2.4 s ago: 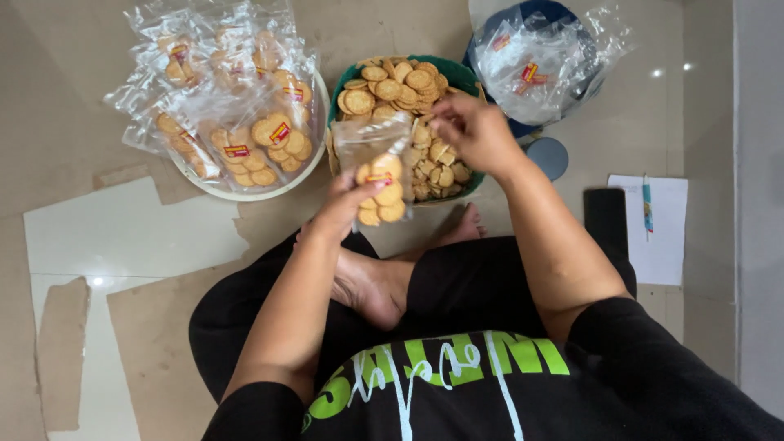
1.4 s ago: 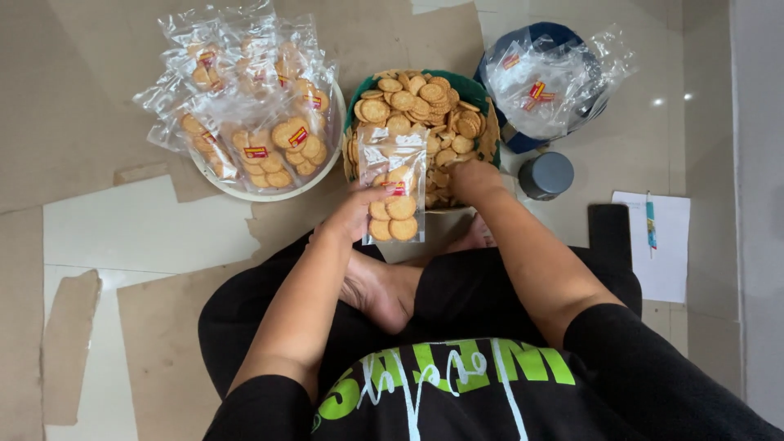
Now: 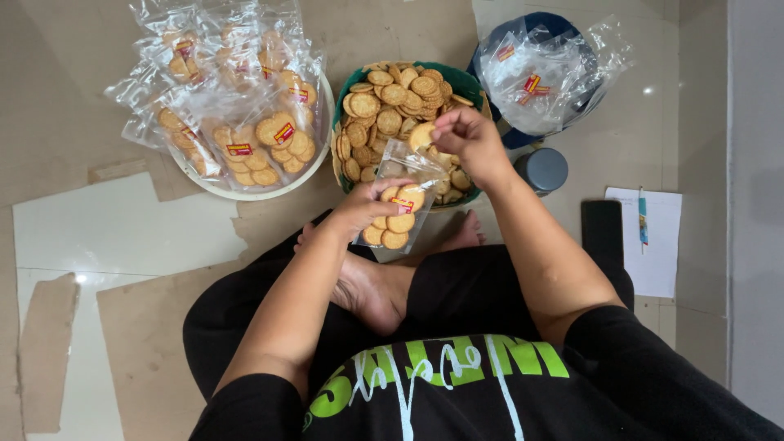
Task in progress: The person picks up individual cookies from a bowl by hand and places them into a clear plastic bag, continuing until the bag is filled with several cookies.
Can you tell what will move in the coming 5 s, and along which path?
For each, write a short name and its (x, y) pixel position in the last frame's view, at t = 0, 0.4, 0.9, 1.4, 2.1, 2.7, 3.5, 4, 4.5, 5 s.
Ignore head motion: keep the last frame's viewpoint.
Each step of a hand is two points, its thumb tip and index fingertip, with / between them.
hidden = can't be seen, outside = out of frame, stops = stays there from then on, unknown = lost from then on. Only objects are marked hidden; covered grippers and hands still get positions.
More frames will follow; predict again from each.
round cookie: (421, 136) (413, 165) (419, 187) (408, 187) (401, 187) hidden hidden hidden hidden hidden
left hand: (405, 213)/(410, 181) (406, 217)/(410, 184) (412, 221)/(415, 191) (409, 220)/(410, 197) (413, 205)/(411, 185) (411, 182)/(415, 181) (396, 157)/(405, 169) (391, 159)/(400, 161) (374, 154)/(378, 157) (359, 149)/(359, 152)
right hand: (432, 134)/(438, 123) (427, 165)/(421, 154) (437, 177)/(428, 178) (425, 191)/(418, 177) (416, 185)/(419, 170) (414, 162)/(416, 117) (405, 165)/(406, 159) (414, 154)/(418, 156) (455, 166)/(455, 166) (598, 249)/(624, 237)

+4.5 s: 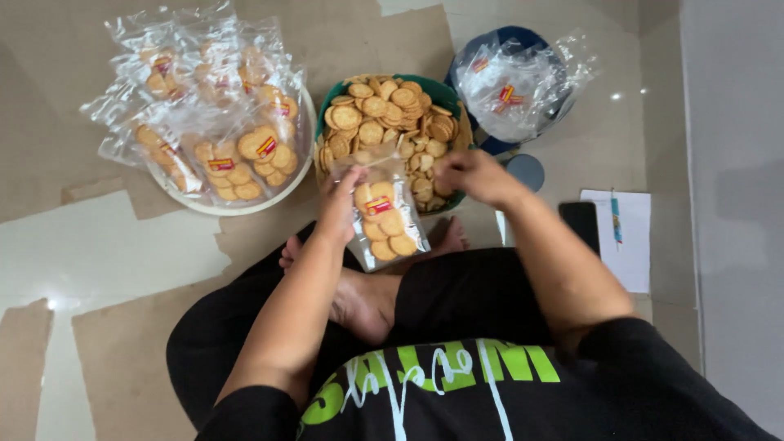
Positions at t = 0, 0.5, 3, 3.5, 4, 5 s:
black smartphone: (581, 233) (580, 233) hidden hidden outside (596, 251)
left hand: (360, 166)/(364, 169) (345, 162)/(346, 165) (348, 170)/(350, 170) (349, 171)/(350, 171) (352, 174)/(358, 174) (346, 168)/(347, 169)
right hand: (440, 176)/(440, 176) (580, 251)/(604, 238) unknown

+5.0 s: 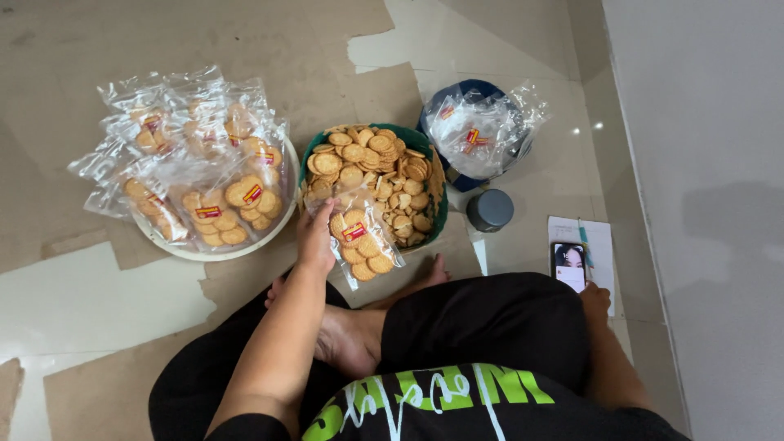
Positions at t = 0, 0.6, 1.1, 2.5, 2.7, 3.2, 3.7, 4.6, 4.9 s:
clear plastic bag of cookies: (355, 235) (376, 246) (390, 254) (390, 241) (383, 236) (213, 228) (208, 219) (201, 205) (192, 209)
left hand: (329, 201)/(330, 202) (362, 203)/(361, 207) (377, 210)/(379, 213) (373, 216)/(369, 216) (366, 216)/(365, 216) (172, 209)/(170, 218) (167, 200)/(164, 208) (222, 218)/(132, 200) (222, 226)/(134, 205)
right hand: (581, 286)/(588, 285) (381, 223)/(391, 211) (396, 215)/(393, 217) (393, 211)/(397, 209) (399, 203)/(403, 204) (416, 190)/(412, 191) (420, 190)/(418, 192) (440, 216)/(437, 217) (496, 146)/(490, 142)

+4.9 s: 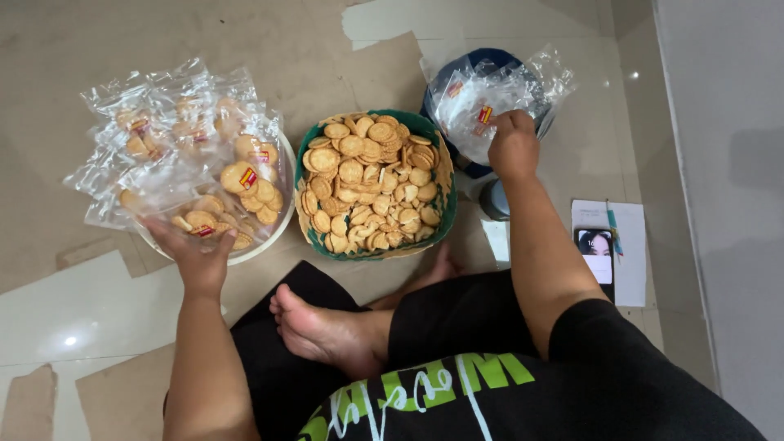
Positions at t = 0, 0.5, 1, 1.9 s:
empty clear plastic bag with red label: (489, 115) (480, 121) (385, 174) (374, 273)
left hand: (231, 234)/(148, 220) (198, 251)/(155, 237) (322, 211)/(371, 205) (325, 208)/(367, 204)
right hand: (499, 130)/(493, 125) (485, 135)/(488, 124) (423, 165)/(419, 164) (394, 258)/(371, 251)

